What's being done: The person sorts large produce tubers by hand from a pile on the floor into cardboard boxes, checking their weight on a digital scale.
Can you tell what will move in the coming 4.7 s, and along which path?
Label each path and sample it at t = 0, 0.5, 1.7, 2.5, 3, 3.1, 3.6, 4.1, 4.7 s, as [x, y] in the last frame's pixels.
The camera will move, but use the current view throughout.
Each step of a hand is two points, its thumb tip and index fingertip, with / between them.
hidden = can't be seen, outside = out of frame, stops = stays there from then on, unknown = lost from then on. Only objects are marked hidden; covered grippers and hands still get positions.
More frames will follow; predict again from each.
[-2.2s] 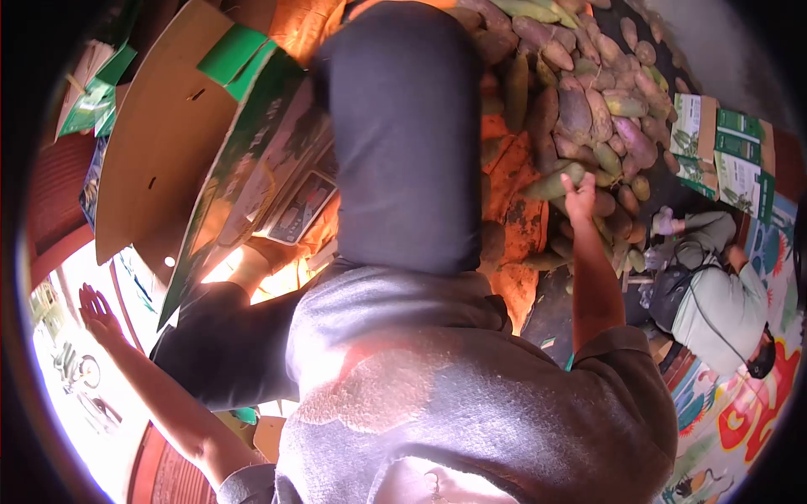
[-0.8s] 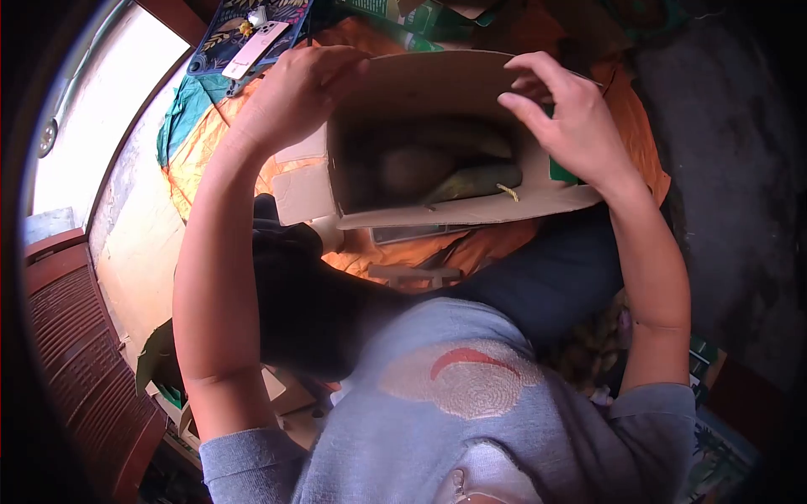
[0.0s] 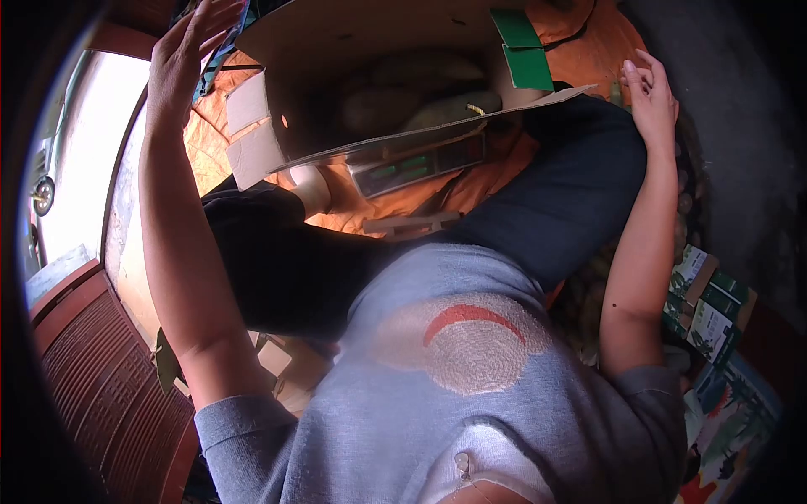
green cardboard box with open flaps: [397, 91] [397, 91] [359, 85] [132, 247] [140, 307] [142, 296] stops
left hand: [199, 7]/[227, 1] [198, 12]/[221, 12] [234, 42]/[239, 39] [91, 268]/[91, 269] [113, 351]/[110, 337] [92, 330]/[87, 317] unknown
right hand: [626, 61]/[638, 52] [624, 68]/[624, 64] [471, 81]/[463, 81] [153, 247]/[154, 248] [159, 194]/[158, 200] [219, 139]/[216, 143] outside outside unknown

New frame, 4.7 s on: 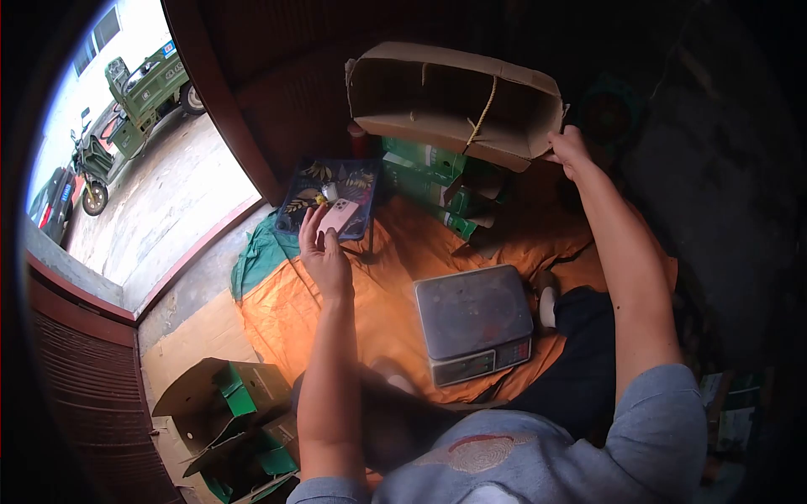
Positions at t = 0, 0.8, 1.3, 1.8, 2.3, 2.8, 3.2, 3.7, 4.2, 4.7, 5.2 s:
cardboard box with yellow rope handles: [454, 107] [468, 280] [485, 307] [498, 301] [499, 302] [499, 302] [499, 302] [499, 302] [499, 302] [494, 308] [495, 307]
left hand: [329, 229]/[324, 206] [360, 254]/[382, 246] [431, 275]/[421, 268] [440, 269]/[423, 258] [441, 256]/[431, 235] [418, 244]/[400, 232] [418, 243]/[397, 231] [437, 238]/[425, 224] [456, 268]/[454, 246] [429, 284]/[444, 263] [439, 281]/[446, 266]
right hand: [548, 133]/[547, 132] [574, 267]/[565, 268] [569, 277]/[573, 283] [598, 248]/[601, 232] [645, 255]/[647, 244] [600, 360]/[600, 353] [590, 367]/[596, 351] [593, 353]/[601, 350] [650, 252]/[657, 236] [483, 325]/[477, 319] [489, 315]/[473, 308]

